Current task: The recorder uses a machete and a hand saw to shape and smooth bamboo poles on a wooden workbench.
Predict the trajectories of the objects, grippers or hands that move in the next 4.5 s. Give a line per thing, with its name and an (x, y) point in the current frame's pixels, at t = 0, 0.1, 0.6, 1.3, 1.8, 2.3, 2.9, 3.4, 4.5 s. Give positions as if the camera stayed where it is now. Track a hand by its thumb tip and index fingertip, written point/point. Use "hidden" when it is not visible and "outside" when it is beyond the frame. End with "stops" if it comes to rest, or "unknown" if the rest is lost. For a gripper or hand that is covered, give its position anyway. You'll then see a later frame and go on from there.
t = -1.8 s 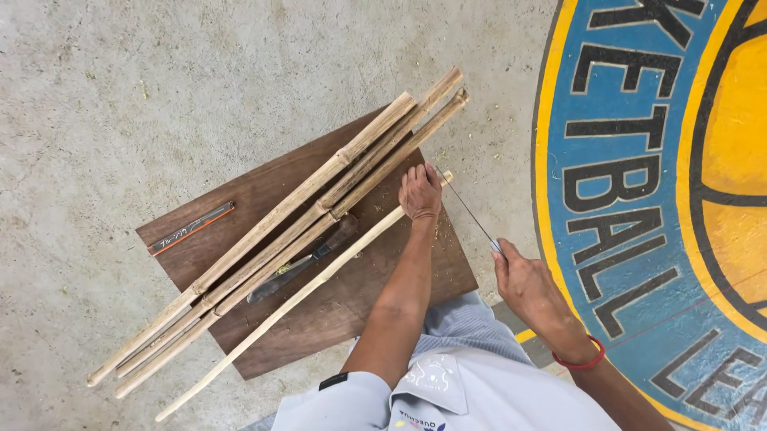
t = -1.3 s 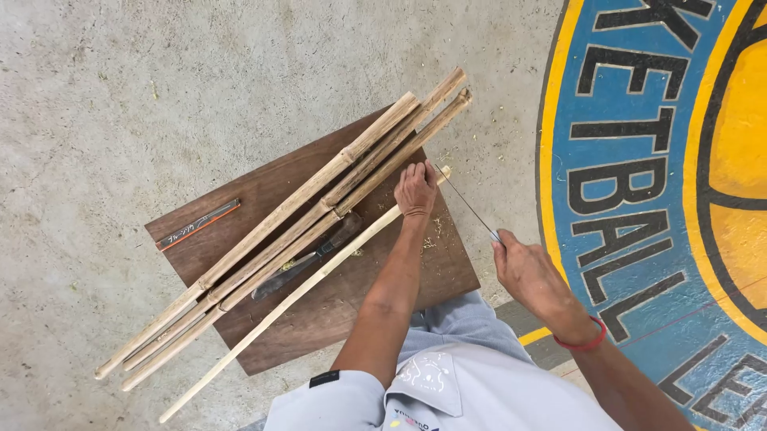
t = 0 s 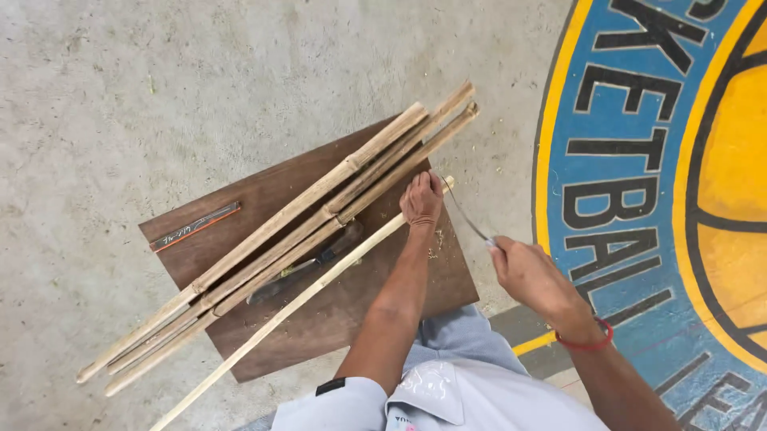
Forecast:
pale shaved bamboo strip: (300, 300) (293, 280) (298, 291) (290, 298) (288, 298) (289, 288) (290, 293) (283, 300) (295, 287)
hand saw with grey handle: (485, 238) (462, 188) (487, 216) (454, 187) (462, 198) (484, 216) (498, 232) (490, 228) (490, 218)
right hand: (493, 247)/(493, 248) (473, 216)/(466, 210) (493, 225)/(496, 229) (453, 189)/(460, 200) (465, 203)/(470, 208) (490, 227)/(491, 224) (508, 242)/(510, 236) (495, 237)/(496, 232) (496, 228)/(498, 227)

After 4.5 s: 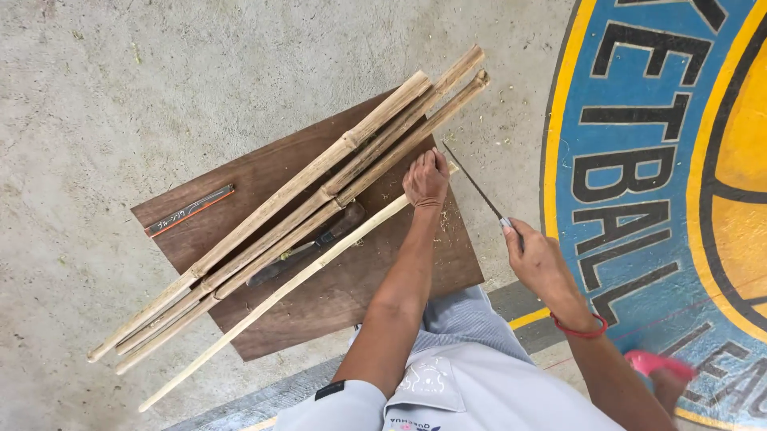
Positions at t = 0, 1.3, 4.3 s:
pale shaved bamboo strip: (296, 281) (322, 256) (280, 236)
hand saw with grey handle: (500, 217) (566, 192) (377, 184)
left hand: (434, 150)/(433, 162) (420, 199)/(420, 190) (321, 312)/(323, 308)
right hand: (505, 228)/(507, 226) (554, 208)/(561, 212) (393, 190)/(406, 181)

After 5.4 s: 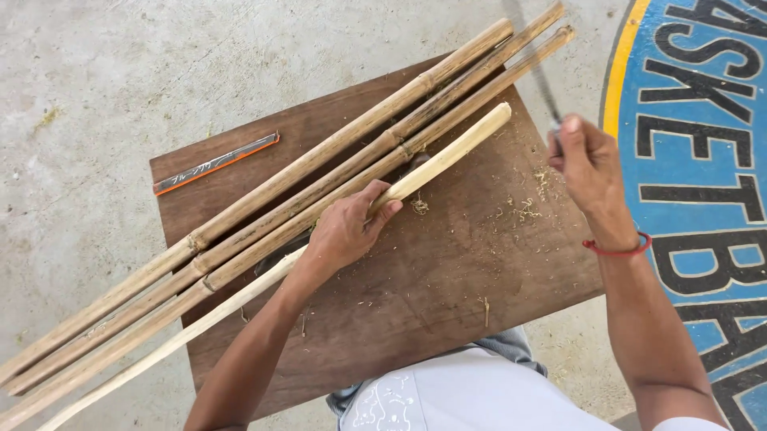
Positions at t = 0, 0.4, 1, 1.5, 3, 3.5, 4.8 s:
pale shaved bamboo strip: (288, 265) (285, 260) (281, 267) (287, 230) (310, 180) (345, 197) (277, 112)
hand saw with grey handle: (554, 114) (486, 124) (486, 160) stops
dark machete: (294, 245) (312, 241) (338, 234) (357, 229) (590, 119) (552, 88) hidden
left hand: (398, 206)/(389, 195) (351, 200)/(354, 227) (358, 246)/(354, 230) (380, 188)/(377, 168) (383, 146)/(382, 124) (451, 149)/(442, 182) (297, 127)/(287, 109)
right hand: (571, 121)/(555, 157) (503, 153)/(519, 167) (395, 235)/(391, 211) (373, 231)/(373, 200) (551, 145)/(545, 177) (580, 170)/(525, 190) unknown

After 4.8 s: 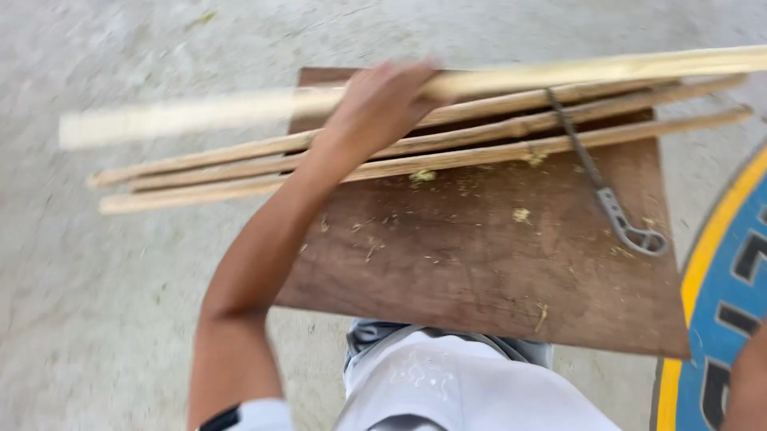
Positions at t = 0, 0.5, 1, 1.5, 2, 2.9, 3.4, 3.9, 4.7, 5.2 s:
pale shaved bamboo strip: (419, 87) (551, 37) (462, 109) (427, 169) (395, 131) (378, 147) (368, 149) (377, 146) (465, 217) (463, 242)
hand saw with grey handle: (597, 180) (597, 180) (597, 180) (597, 180) (597, 180) (567, 139) (405, 237) (396, 216) (396, 216) (399, 228)
dark machete: hidden hidden outside (626, 209) (528, 267) (521, 258) (521, 258) (521, 258) (713, 277) (619, 224)
tan bamboo pole: (401, 121) (401, 121) (401, 121) (401, 121) (401, 121) (393, 143) (384, 148) (425, 131) stops
tan bamboo pole: (443, 140) (443, 140) (443, 140) (443, 140) (443, 140) (438, 143) (426, 159) (434, 153) stops
tan bamboo pole: (443, 159) (443, 159) (443, 159) (443, 159) (443, 159) (444, 159) (433, 176) (438, 172) stops
left hand: (446, 100)/(441, 85) (597, 53)/(589, 29) (493, 116)/(467, 101) (444, 172)/(426, 167) (449, 124)/(424, 116) (404, 148)/(382, 145) (405, 136)/(383, 145) (415, 141)/(393, 137) (481, 217)/(474, 213) (441, 215)/(436, 198)

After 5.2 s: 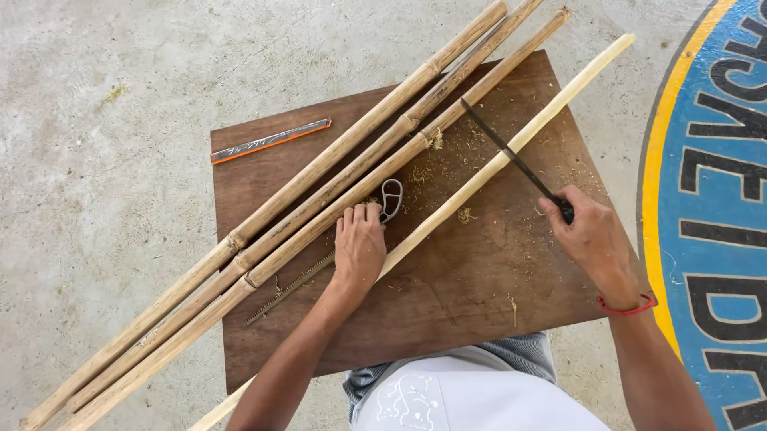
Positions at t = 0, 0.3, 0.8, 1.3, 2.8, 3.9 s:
pale shaved bamboo strip: (407, 244) (407, 244) (407, 244) (414, 226) stops
hand saw with grey handle: (342, 251) (342, 239) (344, 167) (351, 167) stops
dark machete: (536, 182) (536, 182) (542, 179) (543, 177) (554, 166) (635, 126)
left hand: (381, 224)/(371, 208) (372, 217)/(381, 200) (379, 178)/(400, 168) (417, 240)/(399, 223) (415, 226)/(399, 233) (406, 235)/(392, 236)
right hand: (542, 203)/(557, 210) (542, 201)/(555, 205) (550, 200)/(562, 202) (561, 201)/(567, 199) (559, 189)/(577, 208) (642, 133)/(645, 146)

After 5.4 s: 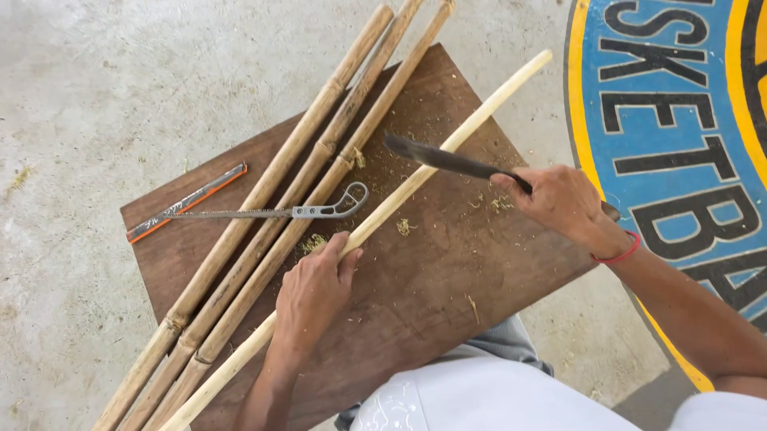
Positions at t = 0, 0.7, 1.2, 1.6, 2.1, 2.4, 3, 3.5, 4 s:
pale shaved bamboo strip: (354, 242) (362, 240) (366, 234) (367, 232) (372, 229) (369, 228) (349, 228) (352, 233) (355, 240)
dark machete: (485, 171) (520, 129) (459, 190) (462, 183) (458, 189) (483, 142) (479, 151) (471, 165) (472, 173)
left hand: (357, 252)/(346, 240) (372, 251)/(363, 223) (381, 213)/(366, 238) (377, 216)/(362, 237) (383, 213)/(368, 232) (381, 214)/(367, 236) (370, 219)/(351, 221) (370, 230)/(352, 227) (371, 233)/(358, 235)
right hand: (499, 177)/(519, 188) (529, 146)/(548, 160) (469, 201)/(497, 203) (474, 194)/(499, 195) (473, 198)/(498, 199) (491, 172)/(508, 176) (490, 166)/(513, 184) (484, 174)/(507, 186) (488, 175)/(512, 184)

